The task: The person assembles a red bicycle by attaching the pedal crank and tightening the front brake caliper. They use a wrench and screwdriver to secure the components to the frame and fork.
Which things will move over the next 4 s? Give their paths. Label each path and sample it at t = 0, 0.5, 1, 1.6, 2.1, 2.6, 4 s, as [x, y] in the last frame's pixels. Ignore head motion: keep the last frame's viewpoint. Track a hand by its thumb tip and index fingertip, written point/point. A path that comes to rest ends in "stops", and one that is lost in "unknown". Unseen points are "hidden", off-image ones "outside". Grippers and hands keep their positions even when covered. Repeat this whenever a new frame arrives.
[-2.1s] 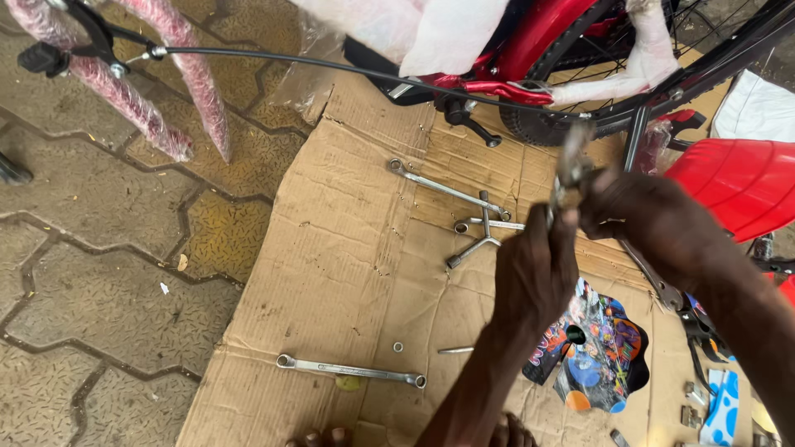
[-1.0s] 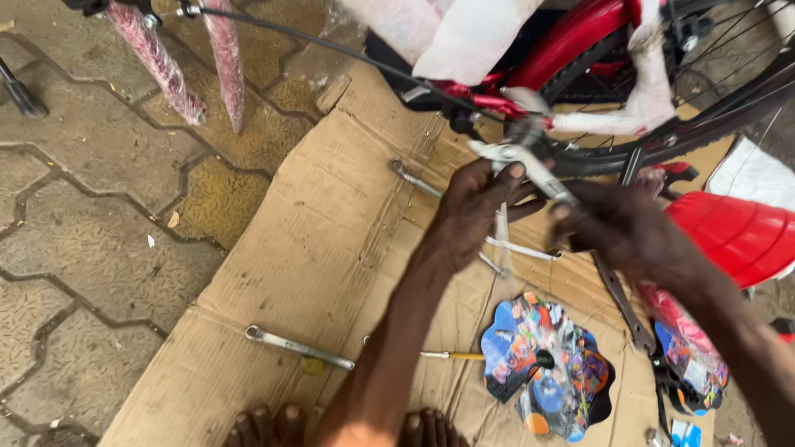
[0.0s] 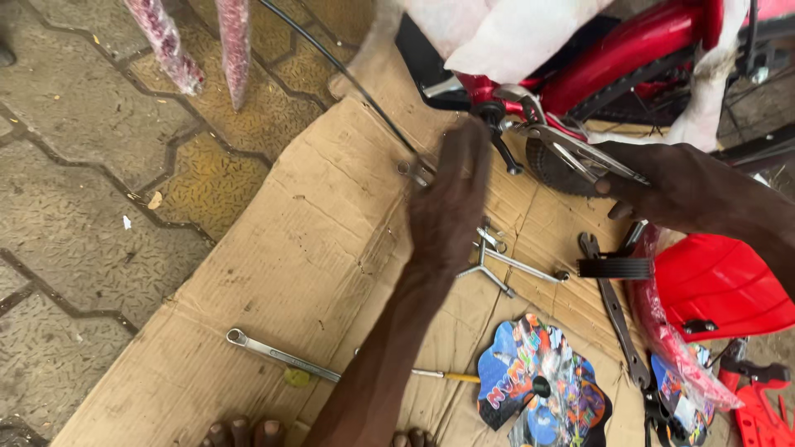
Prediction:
silver slip-joint pliers: [565, 140] [555, 99] [556, 122] [592, 129] [585, 129] [558, 109] [542, 101]
black crank arm: [502, 145] [503, 120] [516, 123] [511, 123] [513, 125] [505, 127] [493, 116]
black brake cable: [354, 84] [377, 33] stops
left hand: [469, 173]/[470, 134] [527, 127]/[500, 116] [475, 75]/[507, 99] [497, 67]/[502, 78] [497, 68]/[499, 85] [538, 123]/[526, 143] [501, 115]/[520, 131]
right hand: [604, 187]/[599, 171] [622, 119]/[576, 82] [593, 171]/[597, 167] [628, 179]/[628, 168] [623, 179]/[629, 169] [623, 148]/[599, 121] [614, 117]/[609, 98]

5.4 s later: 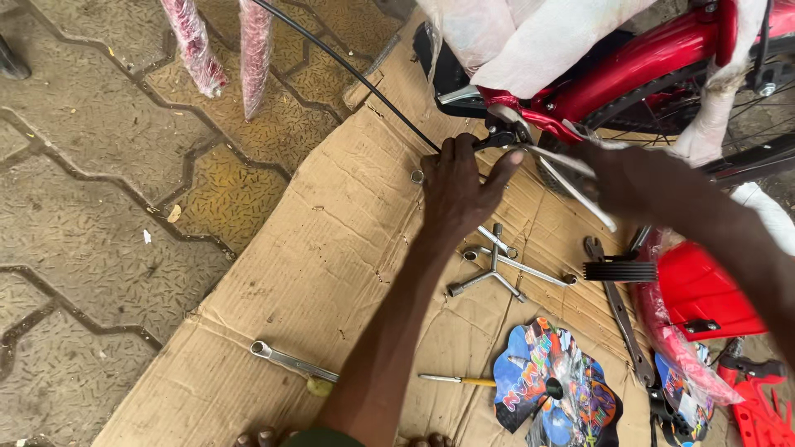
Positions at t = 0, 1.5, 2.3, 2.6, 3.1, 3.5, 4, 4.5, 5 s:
silver slip-joint pliers: [549, 159] [552, 150] [531, 146] [525, 155] [520, 154] [543, 149] [537, 127] [530, 147] [516, 151]
left hand: [513, 157]/[472, 152] [545, 137]/[587, 148] [546, 139]/[566, 151] [551, 142]/[555, 154] [553, 141]/[539, 147] [546, 142]/[581, 134] [552, 117]/[577, 136] [576, 136]/[591, 146] [573, 143]/[582, 158]
right hand: [597, 191]/[584, 151] [596, 195]/[614, 191] [594, 199]/[579, 167] [576, 202]/[560, 159] [569, 208]/[556, 168] [609, 189]/[606, 174] [646, 174]/[655, 180] [616, 209]/[604, 174] [595, 217]/[594, 190]

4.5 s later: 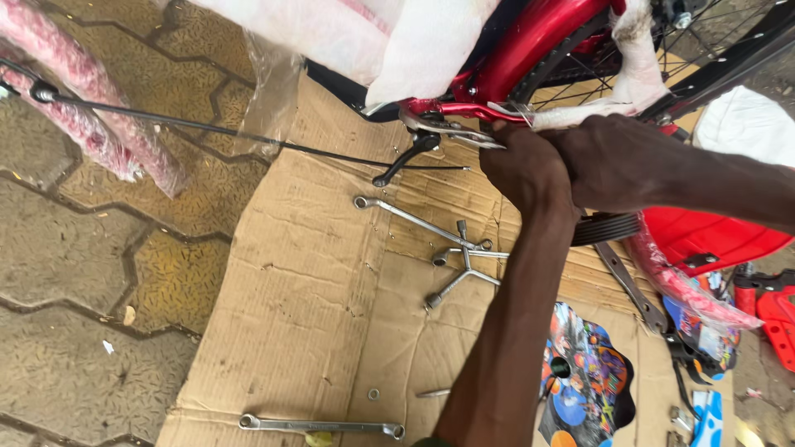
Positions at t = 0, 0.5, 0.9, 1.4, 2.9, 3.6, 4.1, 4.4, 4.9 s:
silver slip-joint pliers: [470, 135] [459, 142] [471, 150] [692, 178] [527, 320] stops
black crank arm: [402, 159] [402, 159] [402, 159] [431, 156] [426, 96] [433, 92] [458, 91] [471, 87] [463, 106]
black pedal with orange reflectors: hidden hidden hidden hidden [615, 422] [580, 400] [587, 391] [595, 431] [514, 192]
flower-shaped cartoon-printed disc: [576, 372] [576, 372] [576, 372] [576, 372] [620, 345] [634, 352] [658, 337] [638, 325] [638, 325]
left hand: [498, 125]/[521, 126] [497, 132]/[517, 140] [511, 125]/[503, 144] [402, 143]/[390, 151] [445, 95]/[445, 91] [467, 96]/[435, 96] [468, 125]/[453, 97] [488, 105]/[460, 101] [443, 115]/[451, 139]
right hand: [565, 186]/[545, 149] [548, 198]/[543, 166] [556, 202]/[538, 161] [704, 277]/[704, 212] [690, 350]/[679, 342] [603, 429]/[574, 374] [579, 428]/[572, 365] outside/[570, 392] [528, 206]/[498, 212]

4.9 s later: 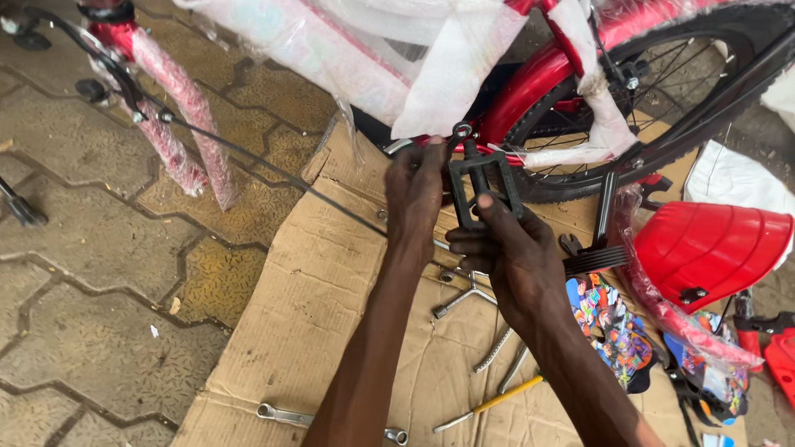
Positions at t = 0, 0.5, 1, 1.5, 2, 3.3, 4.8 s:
black crank arm: [455, 139] [443, 133] [444, 127] [445, 126] [445, 124] [446, 127] [433, 136]
black pedal with orange reflectors: [483, 191] [460, 173] [455, 160] [446, 163] [463, 161] [469, 162] [459, 169]
left hand: [437, 141]/[443, 160] [431, 134]/[450, 146] [431, 134]/[447, 140] [440, 119]/[448, 129] [435, 127]/[441, 137] [442, 135]/[448, 138] [450, 135]/[455, 140]
right hand: [493, 200]/[476, 210] [469, 176]/[452, 182] [453, 199]/[475, 158] [448, 209]/[449, 165] [488, 188]/[479, 184] [488, 184]/[489, 182] [488, 191]/[473, 193]

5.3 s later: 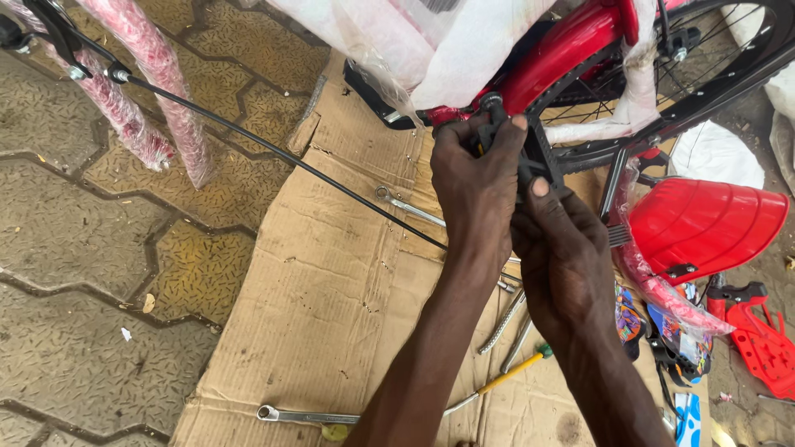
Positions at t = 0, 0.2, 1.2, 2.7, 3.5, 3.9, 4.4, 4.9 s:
black crank arm: [484, 107] [484, 107] [493, 100] [486, 103] [481, 109] [487, 108] [502, 111] [508, 109]
black pedal with orange reflectors: [524, 155] [526, 151] [524, 146] [517, 149] [500, 152] [510, 154] [518, 161] [517, 154]
flower-shaped cartoon-printed disc: [629, 318] [629, 318] [629, 318] [629, 318] [629, 318] [629, 318] [606, 304] [573, 378]
long flat dark pedal wrench: hidden hidden hidden hidden hidden [580, 230] [580, 230] [620, 285]
left hand: [519, 114]/[496, 122] [518, 114]/[499, 118] [496, 112]/[502, 114] [485, 104]/[498, 101] [470, 113]/[487, 123] [480, 103]/[500, 108] [517, 105]/[517, 124] [486, 102]/[508, 98]
right hand: [545, 183]/[522, 176] [537, 183]/[521, 178] [507, 192]/[536, 167] [511, 206]/[558, 172] [514, 204]/[524, 159] [614, 236]/[634, 213] [561, 320]/[576, 299] [615, 287]/[633, 270]

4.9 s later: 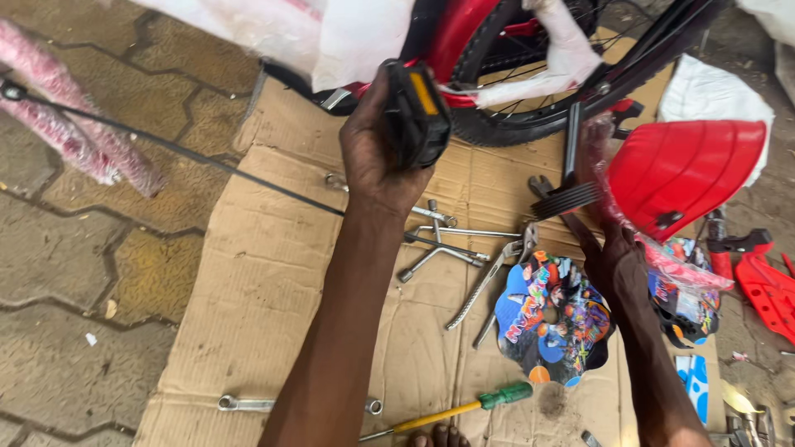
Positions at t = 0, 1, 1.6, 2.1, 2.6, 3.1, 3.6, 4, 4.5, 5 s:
black crank arm: [395, 70] [403, 64] [397, 52] [395, 59] [399, 64] [403, 69] [398, 67] [394, 65] [398, 76] hidden
black pedal with orange reflectors: [416, 114] [428, 111] [429, 102] [430, 109] [427, 110] [436, 117] [430, 107] [431, 111] [435, 118] [437, 122]
long flat dark pedal wrench: [584, 236] [709, 225] [604, 21] outside outside [572, 36] outside outside [595, 3] outside
left hand: [372, 66]/[394, 59] [379, 56]/[412, 66] [390, 62]/[392, 82] [439, 74]/[397, 63] [429, 90]/[397, 71] [443, 82]/[414, 58] [442, 78]/[406, 59] [441, 84]/[410, 61] stops
right hand: [583, 238]/[601, 220] [776, 223]/[771, 217] outside outside outside outside/[586, 1] outside outside outside outside

